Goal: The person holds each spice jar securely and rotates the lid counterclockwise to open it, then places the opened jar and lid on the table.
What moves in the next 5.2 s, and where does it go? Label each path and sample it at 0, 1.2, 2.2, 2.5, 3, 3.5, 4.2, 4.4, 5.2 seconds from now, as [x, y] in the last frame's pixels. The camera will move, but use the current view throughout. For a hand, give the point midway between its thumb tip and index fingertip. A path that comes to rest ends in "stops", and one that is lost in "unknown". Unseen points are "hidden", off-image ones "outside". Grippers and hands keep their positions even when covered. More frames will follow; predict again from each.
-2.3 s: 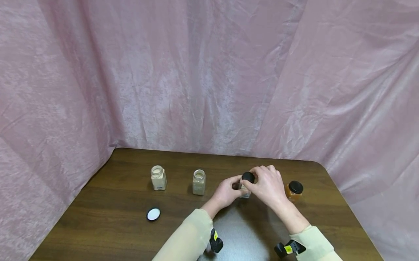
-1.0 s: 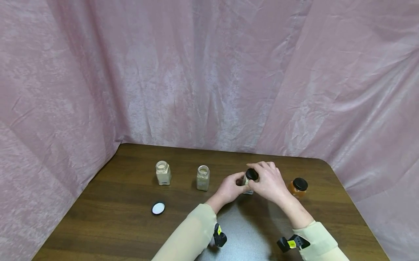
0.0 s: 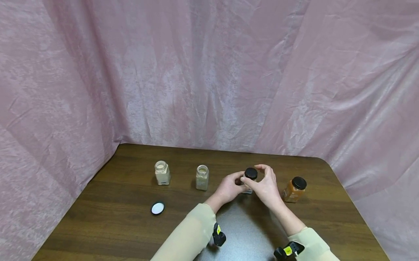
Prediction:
black lid of white spice jar: [251, 173] [251, 173] [251, 173] [251, 173] [251, 173] [251, 172] [254, 169] [258, 168] [266, 180]
right hand: [247, 172] [246, 172] [247, 171] [248, 173] [248, 173] [247, 172] [251, 167] [255, 166] [262, 178]

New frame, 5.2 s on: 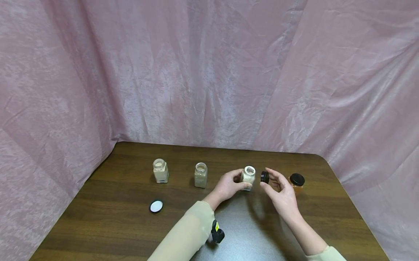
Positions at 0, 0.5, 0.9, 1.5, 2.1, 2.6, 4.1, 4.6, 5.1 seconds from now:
black lid of white spice jar: [264, 177] [262, 190] [259, 197] [251, 208] [248, 210] [248, 211] [248, 212] hidden hidden
left hand: [247, 178] [248, 178] [247, 178] [248, 178] [248, 179] [247, 178] [248, 177] [275, 197] [281, 186]
right hand: [261, 175] [258, 189] [254, 195] [248, 205] [245, 208] [247, 210] [274, 193] [302, 178] [297, 174]

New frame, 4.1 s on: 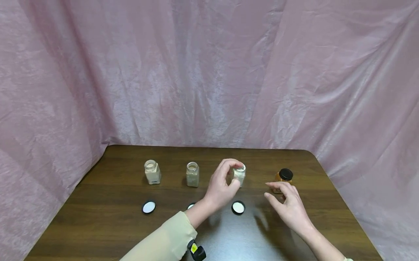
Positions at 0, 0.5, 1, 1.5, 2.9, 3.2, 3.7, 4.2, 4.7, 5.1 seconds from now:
left hand: [237, 173] [264, 192] [271, 182] [277, 177] [283, 181] stops
right hand: [264, 188] [290, 172] [286, 169] [281, 171] [280, 173] [280, 173] [280, 173] [280, 172] [282, 171] [283, 174]

